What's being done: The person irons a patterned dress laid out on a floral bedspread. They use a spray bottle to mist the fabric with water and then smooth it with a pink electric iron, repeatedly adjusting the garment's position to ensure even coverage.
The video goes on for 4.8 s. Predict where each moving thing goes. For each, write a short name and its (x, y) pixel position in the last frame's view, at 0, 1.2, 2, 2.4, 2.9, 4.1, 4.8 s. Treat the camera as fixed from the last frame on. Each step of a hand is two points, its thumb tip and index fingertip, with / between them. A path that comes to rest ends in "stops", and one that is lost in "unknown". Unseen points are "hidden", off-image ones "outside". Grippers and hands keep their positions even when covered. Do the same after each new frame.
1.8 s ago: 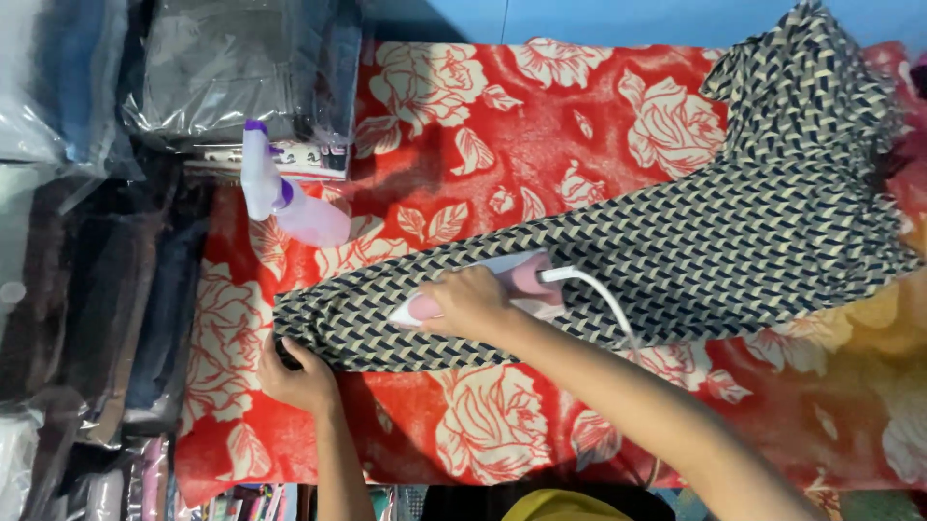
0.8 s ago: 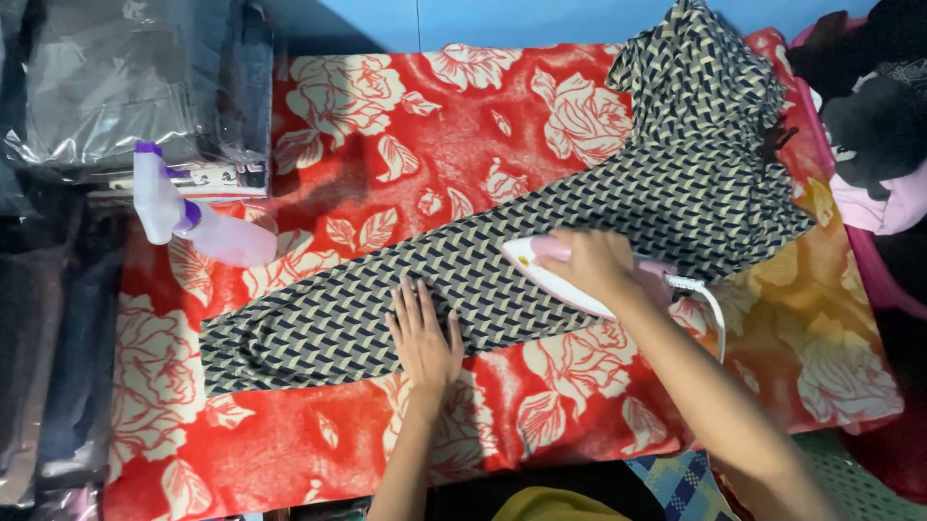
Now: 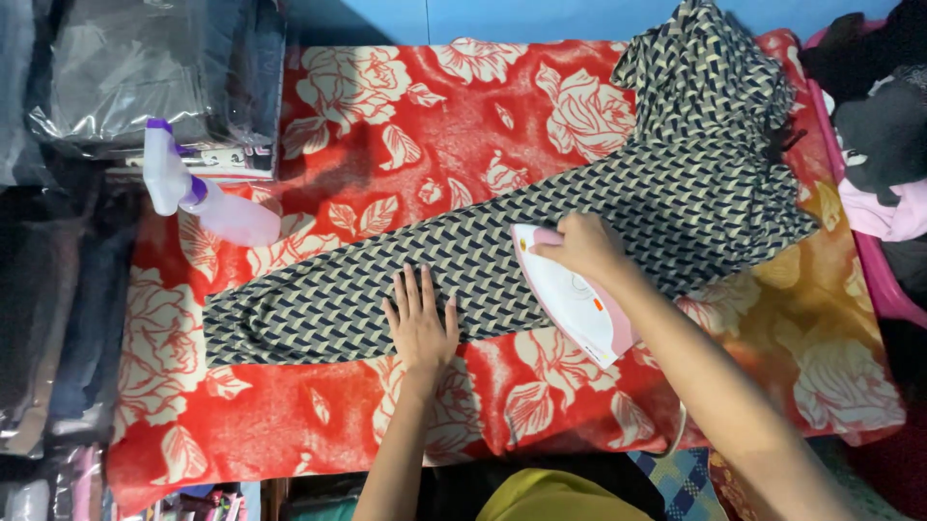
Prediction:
pink and white electric iron: (574, 294) (571, 303) (575, 303) (577, 304) (630, 268) (677, 358) (677, 358)
black and cream patterned garment: (594, 203) (594, 203) (594, 203) (594, 203) (594, 203) (594, 203) (624, 109)
left hand: (452, 299)/(425, 266) (586, 311)/(571, 290) (591, 308)/(568, 301) (578, 310)/(553, 299) (505, 287)/(466, 250) (509, 339)/(509, 302) (352, 219)/(332, 202)
right hand: (535, 255)/(561, 249) (522, 267)/(549, 256) (528, 268)/(554, 257) (533, 272)/(556, 259) (575, 236)/(592, 227) (672, 318)/(665, 278) outside

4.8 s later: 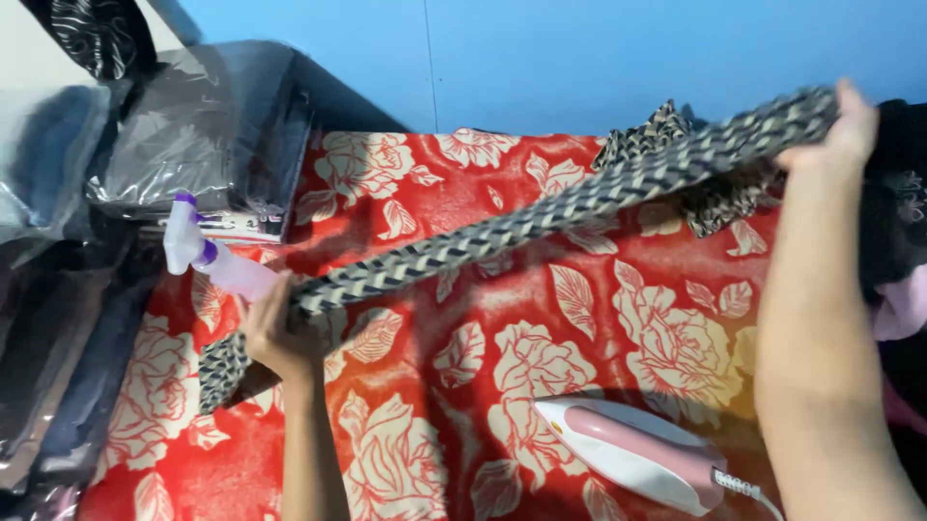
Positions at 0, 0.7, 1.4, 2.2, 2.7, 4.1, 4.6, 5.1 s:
pink and white electric iron: (634, 453) (634, 453) (605, 461) (527, 375) (536, 369) (560, 344) (547, 339) (536, 326)
black and cream patterned garment: (558, 213) (522, 307) (473, 317) stops
left hand: (309, 293)/(292, 276) (262, 434)/(265, 399) (442, 416)/(448, 375) (424, 392)/(409, 353) (426, 391)/(410, 355) (501, 272)/(496, 263) (493, 257)/(490, 248) (419, 282)/(410, 290)
right hand: (841, 77)/(804, 77) (666, 331)/(680, 326) (583, 443)/(618, 441) (488, 405)/(512, 381) (491, 365)/(525, 351) (534, 318)/(556, 302) (516, 316)/(531, 296) (503, 305)/(519, 286)

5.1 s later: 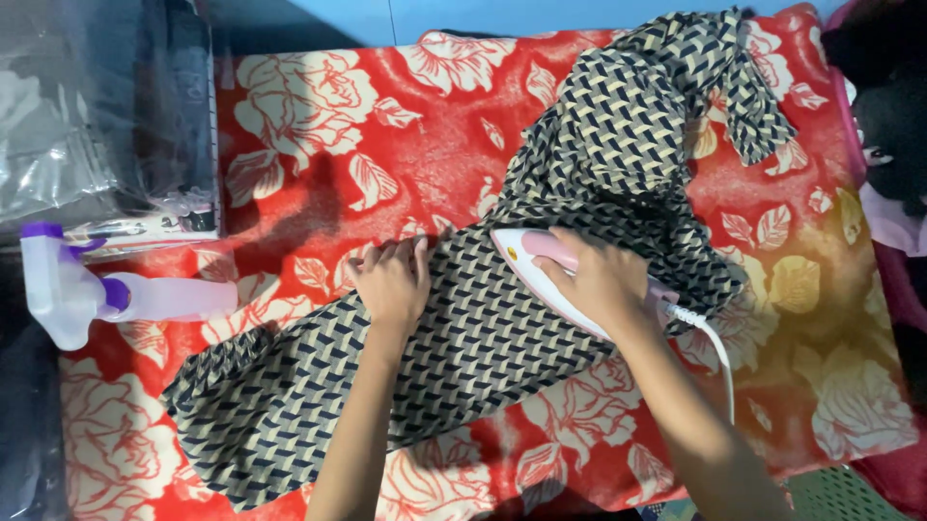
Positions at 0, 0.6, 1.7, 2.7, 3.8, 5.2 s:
pink and white electric iron: (579, 281) (558, 281) (501, 275) (539, 345) (576, 283) (638, 328)
left hand: (426, 241)/(413, 250) (421, 287)/(421, 268) (391, 323)/(356, 290) (378, 321)/(351, 288) (496, 337)/(462, 287) (488, 329)/(462, 287)
right hand: (541, 263)/(553, 233) (521, 274)/(524, 242) (450, 295)/(444, 261) (496, 409)/(479, 373) (535, 264)/(547, 230) (638, 285)/(657, 287)

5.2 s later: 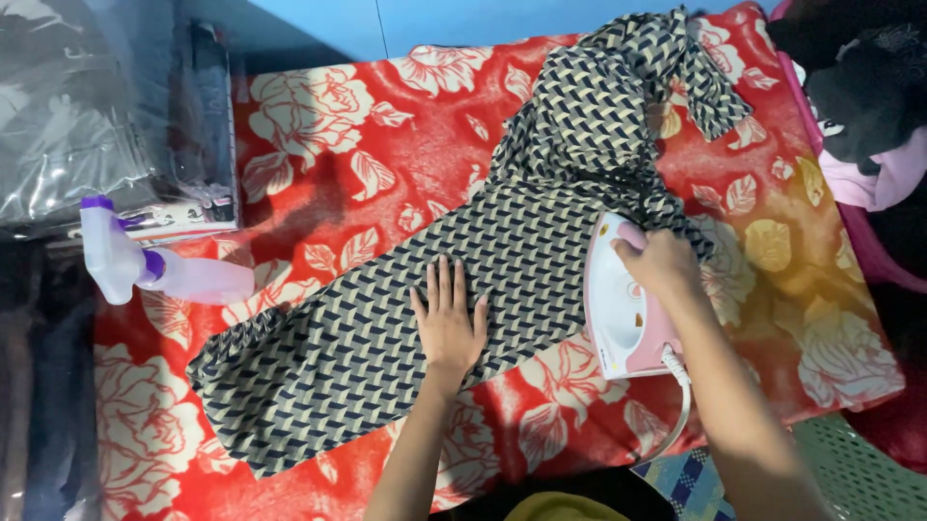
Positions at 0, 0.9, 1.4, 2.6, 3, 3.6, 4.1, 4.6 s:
pink and white electric iron: (627, 297) (600, 279) (608, 303) (784, 331) (784, 331) (784, 331) (784, 331) (675, 299)
black and cream patterned garment: (521, 253) (521, 253) (521, 253) (539, 253) (564, 262) (511, 274) (503, 270) (503, 270)
left hand: (485, 295)/(459, 261) (477, 315)/(451, 280) (465, 341)/(434, 304) (509, 354)/(516, 319) (456, 361)/(412, 309) (606, 332)/(573, 278) (620, 363)/(590, 310) (512, 335)/(477, 296)
right hand: (617, 246)/(636, 250) (573, 240)/(582, 223) (573, 268)/(588, 246) (633, 233)/(647, 226) (658, 284)/(678, 266) (574, 279)/(579, 246) (784, 291)/(820, 277) (687, 285)/(682, 255)

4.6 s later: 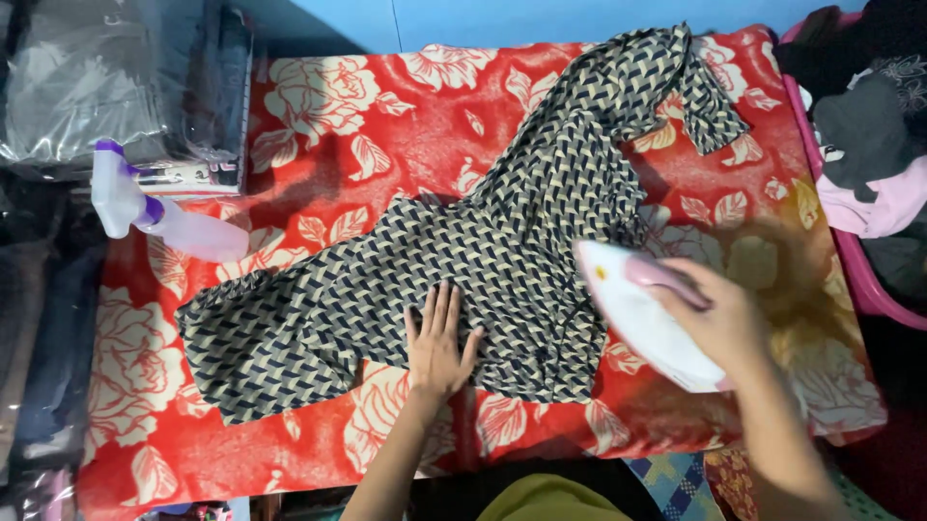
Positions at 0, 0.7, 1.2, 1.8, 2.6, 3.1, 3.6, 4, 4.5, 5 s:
pink and white electric iron: (655, 314) (553, 328) (556, 333) (633, 276) (811, 329) stops
black and cream patterned garment: (485, 268) (485, 268) (485, 268) (485, 268) (497, 258) (496, 255) (500, 254) (496, 251) (495, 245) (594, 317)
left hand: (484, 328)/(456, 286) (446, 318)/(439, 283) (445, 316)/(439, 283) (457, 318)/(443, 284) (562, 368)/(569, 345) (566, 383)/(568, 364) (549, 351)/(563, 337) (632, 237)/(631, 220) (642, 215)/(627, 196) (585, 260)/(580, 233)
right hand: (657, 296)/(658, 266) (517, 312)/(517, 292) (527, 323)/(528, 298) (616, 225)/(631, 212) (654, 275)/(646, 257) (614, 307)/(636, 313) (626, 238)/(658, 215) (638, 230)/(626, 200) (633, 247)/(690, 189) (817, 279)/(820, 214)

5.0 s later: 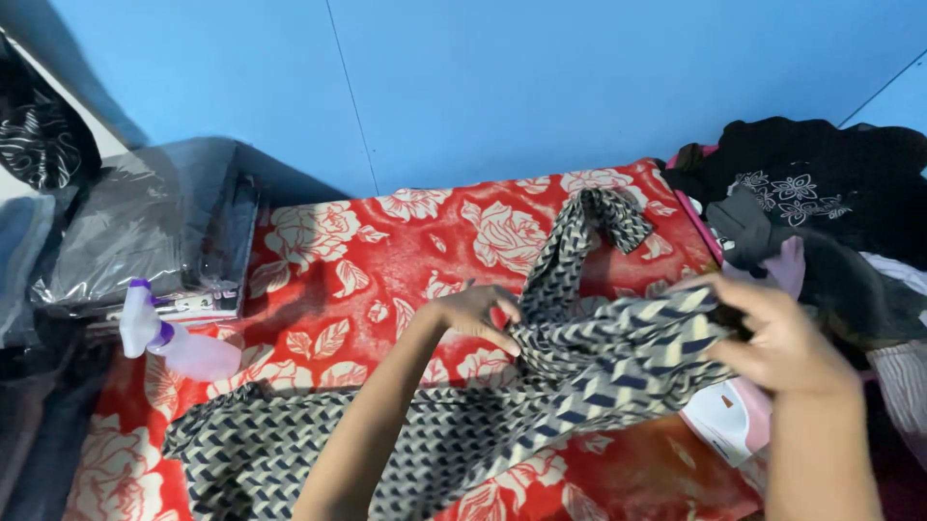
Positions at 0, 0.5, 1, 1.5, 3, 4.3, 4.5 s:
black and cream patterned garment: (521, 398) (601, 297) (643, 291) (554, 308) (523, 315) (481, 324) (489, 321)
left hand: (516, 351)/(516, 329) (547, 377)/(545, 339) (443, 426)/(435, 364) (452, 369)/(432, 323) (407, 346)/(395, 366) (275, 396)/(264, 399) (246, 404)/(224, 424)
right hand: (691, 344)/(677, 292) (797, 177)/(848, 116) (826, 132)/(889, 70) (711, 176)/(717, 155) (420, 507)/(436, 474) (320, 475)/(328, 463) (306, 481)/(295, 483)

